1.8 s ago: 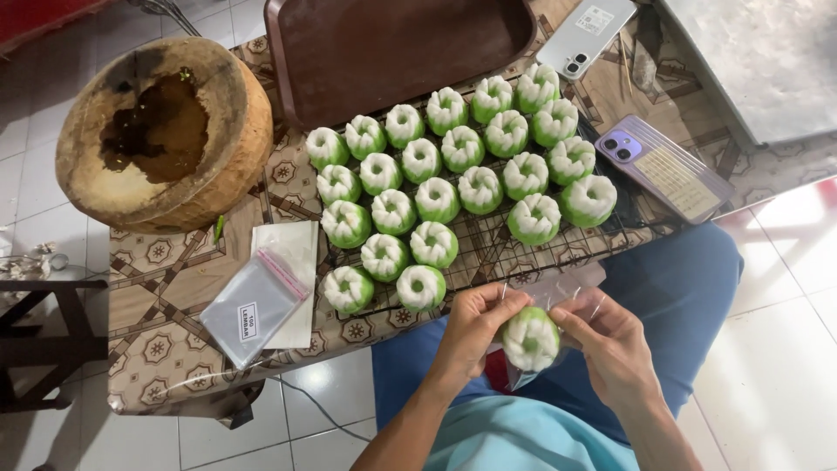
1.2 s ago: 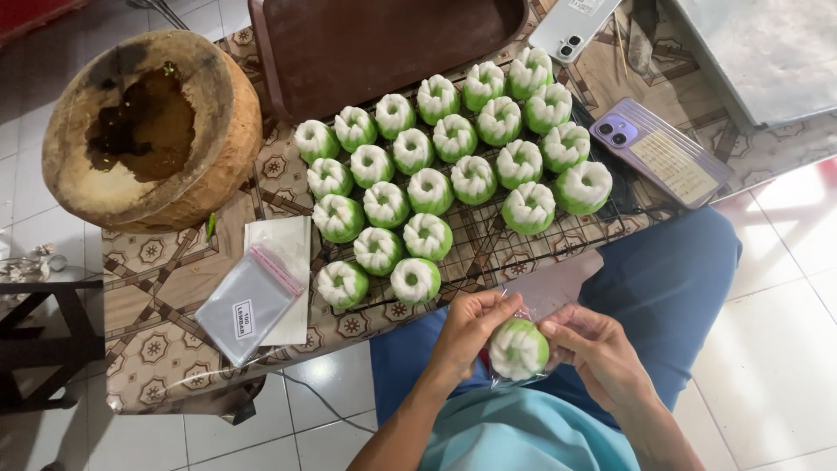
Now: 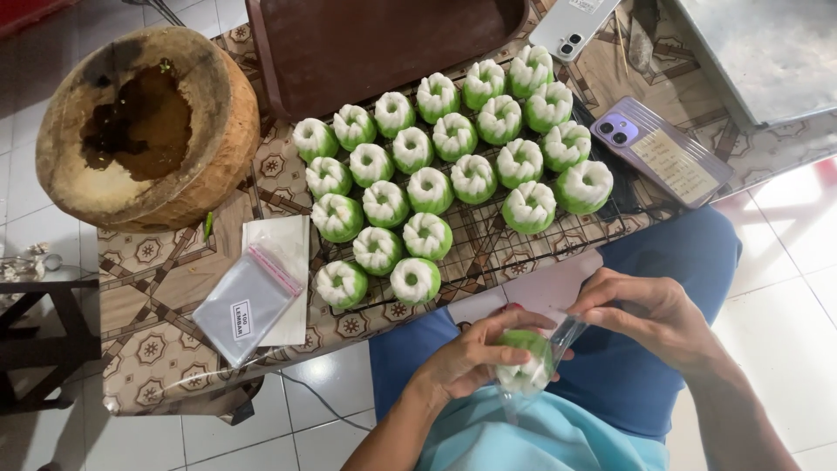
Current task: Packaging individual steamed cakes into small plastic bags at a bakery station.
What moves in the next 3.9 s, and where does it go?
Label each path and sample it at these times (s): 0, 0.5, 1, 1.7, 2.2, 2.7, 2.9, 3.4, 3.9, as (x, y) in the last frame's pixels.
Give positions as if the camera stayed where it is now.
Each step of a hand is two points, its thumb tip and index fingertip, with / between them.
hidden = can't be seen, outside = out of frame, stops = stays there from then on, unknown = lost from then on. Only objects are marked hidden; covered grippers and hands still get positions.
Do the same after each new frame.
green and white steamed cake in clear plastic bag: (524, 360) (522, 361) (526, 355) (529, 358) (530, 359) (526, 356) (520, 352) (535, 339) (532, 337)
left hand: (528, 356)/(550, 329) (540, 372)/(561, 315) (551, 379)/(559, 313) (538, 324)/(562, 305) (541, 331)/(562, 309) (533, 321)/(554, 299) (525, 320)/(548, 295) (525, 307)/(552, 288) (525, 305)/(551, 283)
right hand: (589, 314)/(573, 317) (563, 312)/(555, 310) (556, 307)/(561, 313) (573, 292)/(568, 290) (554, 306)/(554, 306) (573, 291)/(567, 297) (609, 274)/(600, 270) (726, 200)/(696, 204) (596, 250)/(583, 259)

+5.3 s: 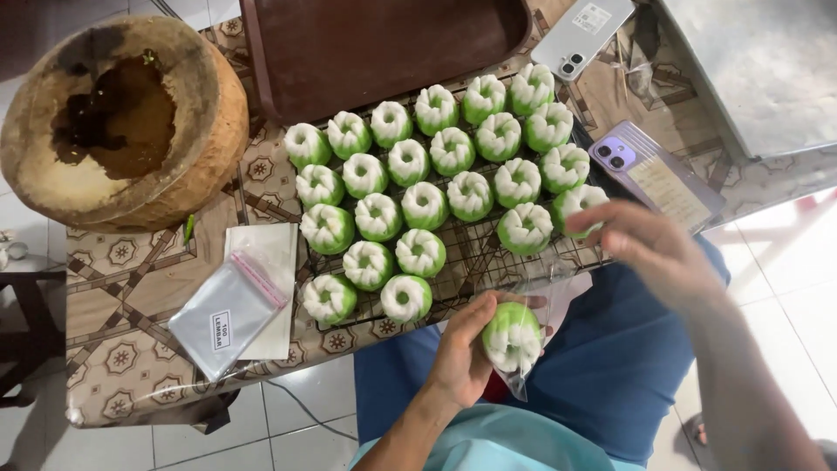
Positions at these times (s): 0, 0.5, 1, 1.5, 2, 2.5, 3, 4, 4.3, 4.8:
green and white steamed cake in clear plastic bag: (514, 338) (507, 352) (487, 381) (486, 392) (492, 414) (488, 425) (482, 445) (480, 466) (480, 433) (501, 344)
left hand: (496, 299)/(520, 304) (492, 306)/(510, 320) (482, 336)/(486, 361) (475, 351)/(483, 359) (478, 374)/(481, 373) (481, 377)/(492, 401) (490, 406)/(488, 421) (463, 460)/(470, 439) (467, 411)/(466, 415) (451, 351)/(466, 313)
right hand: (604, 235)/(575, 224) (581, 302)/(574, 306) (540, 327)/(537, 331) (536, 365)/(512, 351) (528, 373)/(514, 378) (520, 388)/(507, 391) (503, 393)/(506, 415) (491, 429)/(494, 448) (495, 421)/(481, 414) (525, 363)/(495, 302)

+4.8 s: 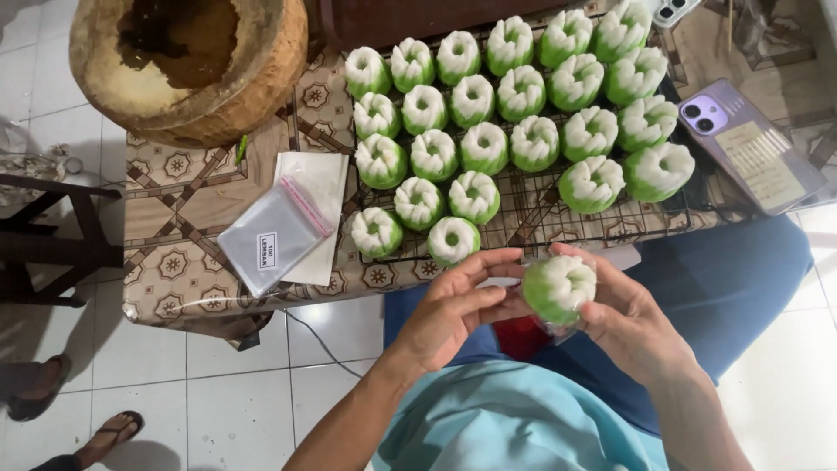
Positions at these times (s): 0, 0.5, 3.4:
left hand: (505, 289)/(522, 256) (529, 317)/(555, 294) unknown
right hand: (586, 309)/(554, 249) (582, 287)/(548, 262) outside

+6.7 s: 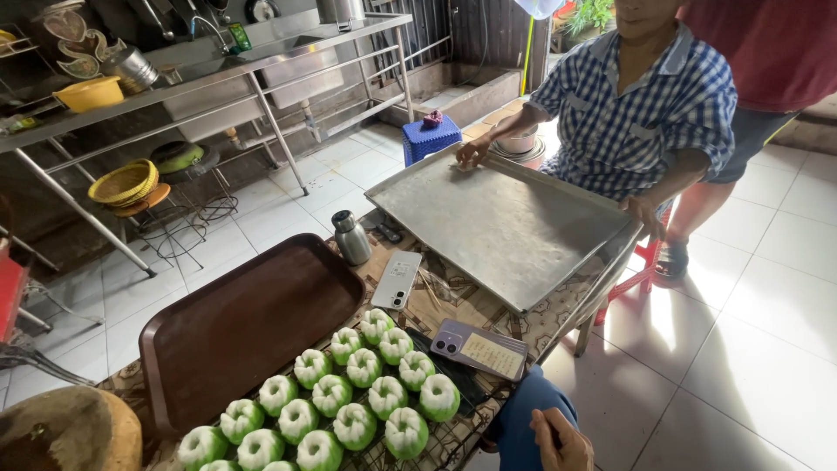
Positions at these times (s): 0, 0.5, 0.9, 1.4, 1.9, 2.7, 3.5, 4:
right hand: (536, 412)/(534, 435) (534, 412)/(532, 440) (535, 412)/(532, 439) (512, 384)/(528, 345) (493, 378)/(491, 333) (510, 330)/(498, 339) (476, 361)/(502, 327) (484, 344)/(502, 321)

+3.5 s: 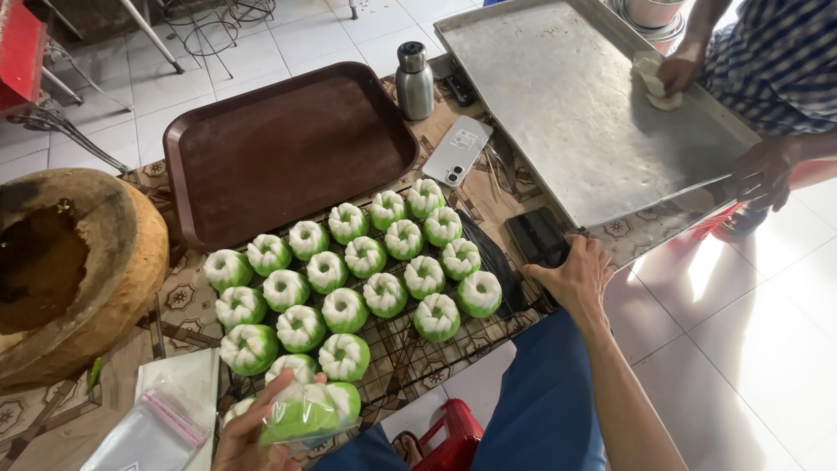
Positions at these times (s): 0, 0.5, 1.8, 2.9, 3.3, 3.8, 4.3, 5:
green and white steamed cake in clear plastic bag: (302, 412) (305, 408) (291, 403) (273, 411) (264, 416) (251, 420) (242, 427) (253, 423)
purple smartphone: (548, 255) (544, 258) (547, 257) (547, 259) (543, 258) (557, 249) (527, 255) (520, 250)
left hand: (273, 450)/(275, 410) (285, 439)/(279, 407) (254, 403)/(279, 366) (260, 455)/(242, 409) (251, 450)/(236, 414) (218, 462)/(223, 419) (225, 464)/(218, 427) (241, 454)/(227, 422)
right hand: (525, 267)/(567, 239) (552, 257)/(576, 236) (596, 298)/(579, 292) (547, 310)/(588, 266) (540, 309)/(579, 269) (570, 305)/(606, 244) (553, 288)/(547, 271) (521, 288)/(512, 265)

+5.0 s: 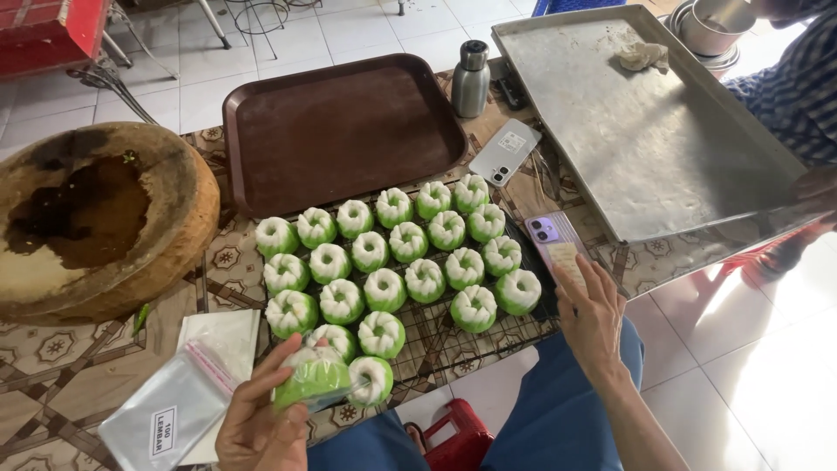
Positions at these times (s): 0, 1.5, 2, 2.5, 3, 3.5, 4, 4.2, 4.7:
green and white steamed cake in clear plastic bag: (313, 378) hidden hidden (541, 266) (534, 296) (451, 296) (417, 302) (392, 302) (397, 284)
right hand: (561, 292)/(557, 268) outside outside outside (567, 352)/(594, 279) (477, 317)/(481, 308) (473, 356)/(484, 275) (430, 329)/(407, 227) (416, 326)/(401, 248)

